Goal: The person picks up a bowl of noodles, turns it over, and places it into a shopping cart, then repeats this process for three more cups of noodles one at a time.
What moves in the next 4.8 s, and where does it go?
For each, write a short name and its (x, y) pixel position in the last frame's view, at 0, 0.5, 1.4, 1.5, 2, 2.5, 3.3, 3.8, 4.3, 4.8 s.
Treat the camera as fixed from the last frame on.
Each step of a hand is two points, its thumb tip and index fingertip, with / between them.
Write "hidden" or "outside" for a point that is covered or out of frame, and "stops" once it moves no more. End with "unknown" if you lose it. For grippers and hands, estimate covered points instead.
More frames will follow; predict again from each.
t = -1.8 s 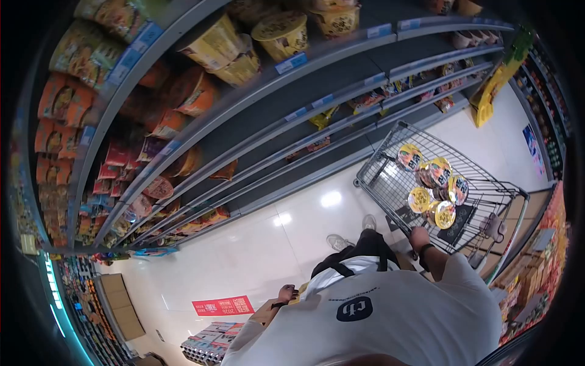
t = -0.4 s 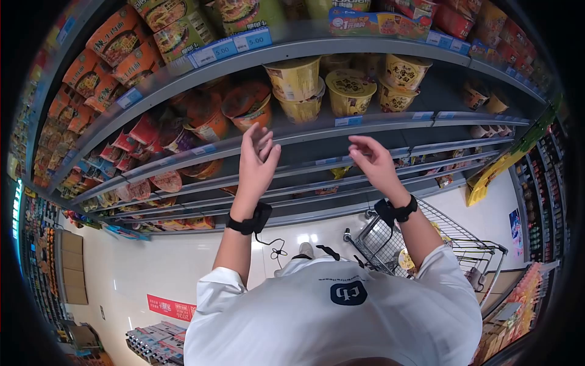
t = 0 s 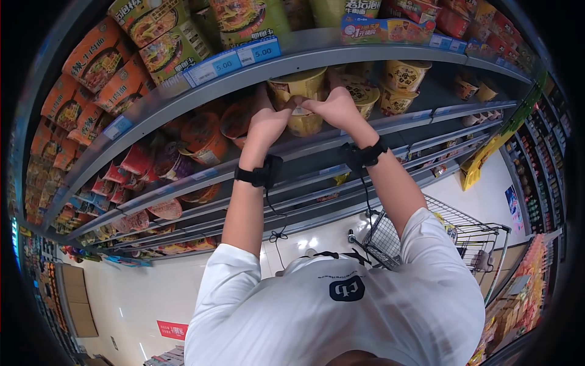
yellow noodle bowl: (299, 87) (348, 139) (400, 164) (404, 169) (415, 180) (427, 194) (453, 212) (457, 212) (454, 212) (458, 225)
left hand: (299, 102)/(273, 81) (351, 172)/(321, 115) (400, 177)/(397, 162) (395, 177)/(406, 170) (418, 193)/(408, 173) (426, 200)/(419, 187) (450, 213)/(444, 197) (453, 207)/(450, 199) (451, 207)/(451, 194) (454, 229)/(454, 213)
right hand: (299, 102)/(324, 69) (374, 141)/(366, 126) (435, 179)/(429, 162) (434, 182)/(421, 169) (442, 198)/(437, 180) (444, 211)/(448, 190) (463, 232)/(474, 214) (467, 226)/(465, 215) (460, 225)/(466, 226) (459, 233)/(470, 232)

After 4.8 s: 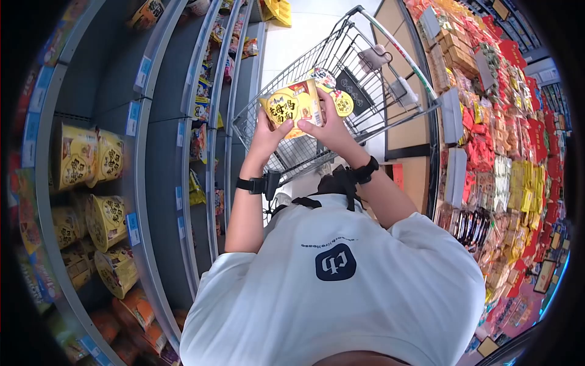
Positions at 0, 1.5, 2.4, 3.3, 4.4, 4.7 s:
yellow noodle bowl: (292, 108) (318, 118) stops
left hand: (293, 121)/(275, 103) (319, 125)/(304, 124) (313, 291)/(316, 290) (313, 305)/(317, 303) (311, 298)/(313, 296) (296, 299)/(297, 297)
right hand: (299, 124)/(315, 90) (326, 120)/(326, 124) (331, 236)/(327, 238) (300, 246)/(297, 241) (306, 232)/(303, 234) (276, 220)/(275, 220)

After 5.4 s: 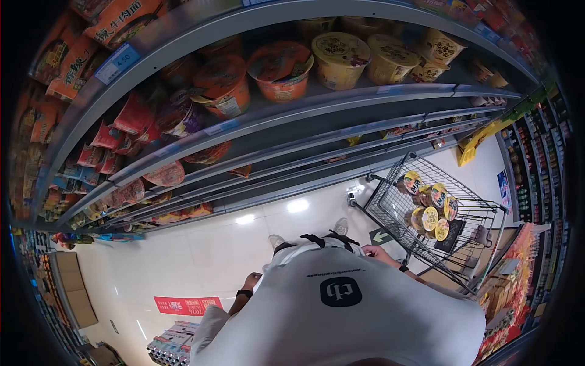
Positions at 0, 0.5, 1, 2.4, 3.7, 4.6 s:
left hand: (262, 274)/(261, 275) (264, 280)/(263, 282) (260, 279)/(259, 279) (254, 274)/(256, 275) (229, 235)/(229, 235) (276, 104)/(258, 105)
right hand: (363, 258)/(358, 254) (353, 258)/(348, 256) (350, 262)/(349, 259) (363, 247)/(360, 247) (352, 214)/(349, 211) (299, 97)/(315, 86)

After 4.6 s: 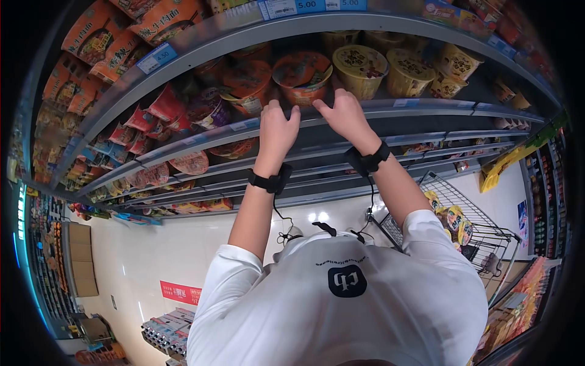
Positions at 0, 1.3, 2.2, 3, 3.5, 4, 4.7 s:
orange noodle bowl: (303, 78) (334, 120) (368, 125) (379, 128) (375, 135) stops
left hand: (295, 108)/(279, 107) (340, 145)/(305, 105) (355, 141)/(353, 127) (378, 144)/(364, 131) (378, 152)/(362, 140) (361, 150)/(360, 138) (358, 150)/(367, 139)
right hand: (316, 104)/(333, 95) (375, 114)/(358, 99) (401, 136)/(386, 118) (397, 145)/(407, 117) (394, 153)/(404, 124) (407, 146)/(397, 128) (410, 144)/(392, 132)

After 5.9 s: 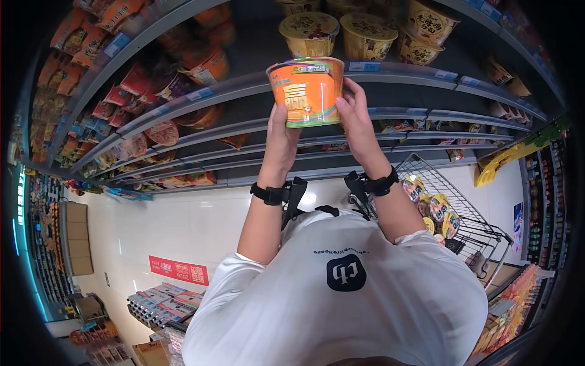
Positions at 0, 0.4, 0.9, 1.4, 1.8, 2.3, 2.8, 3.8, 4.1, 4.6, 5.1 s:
orange noodle bowl: (307, 91) (311, 96) (317, 114) (313, 116) (312, 121) (312, 129) (314, 131) (303, 143) (306, 134) (300, 132) (305, 143)
left hand: (286, 103)/(293, 90) (287, 104)/(295, 101) (278, 102)/(307, 111) (277, 112)/(303, 115) (293, 124)/(293, 113) (291, 130)/(291, 127) (292, 135)/(289, 130) (293, 146)/(278, 134) (308, 159)/(278, 118) (310, 156)/(279, 128) (307, 169)/(291, 127)
right hand: (343, 97)/(343, 80) (336, 95)/(337, 83) (344, 95)/(337, 101) (337, 120)/(338, 94) (337, 118)/(336, 106) (326, 133)/(332, 114) (327, 133)/(329, 118) (320, 140)/(316, 132) (319, 137)/(323, 125) (308, 156)/(314, 119) (325, 164)/(320, 113)

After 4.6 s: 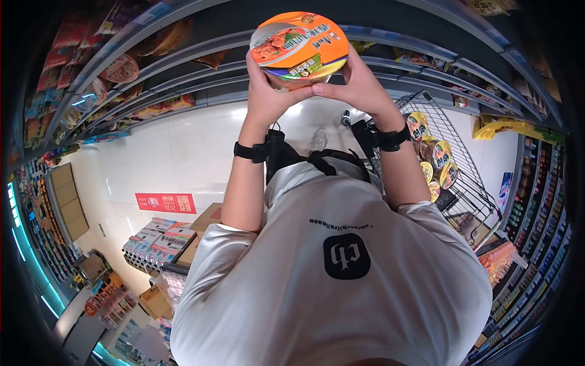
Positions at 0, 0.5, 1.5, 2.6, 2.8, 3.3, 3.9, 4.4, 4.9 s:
orange noodle bowl: (299, 49) (305, 66) (360, 125) (380, 134) (379, 136) (381, 144) stops
left hand: (316, 88)/(270, 45) (311, 106)/(290, 46) (377, 121)/(377, 108) (397, 137)/(395, 136) (394, 139)/(393, 137) (388, 121)/(386, 119) (216, 159)/(214, 161) (231, 189)/(232, 193) (211, 205)/(212, 203)
right hand: (314, 89)/(324, 35) (343, 108)/(338, 29) (390, 145)/(400, 131) (396, 144)/(399, 145) (391, 143)/(392, 144) (402, 169)/(403, 167) (386, 182)/(389, 185) (368, 189)/(373, 190) (344, 193)/(348, 191)

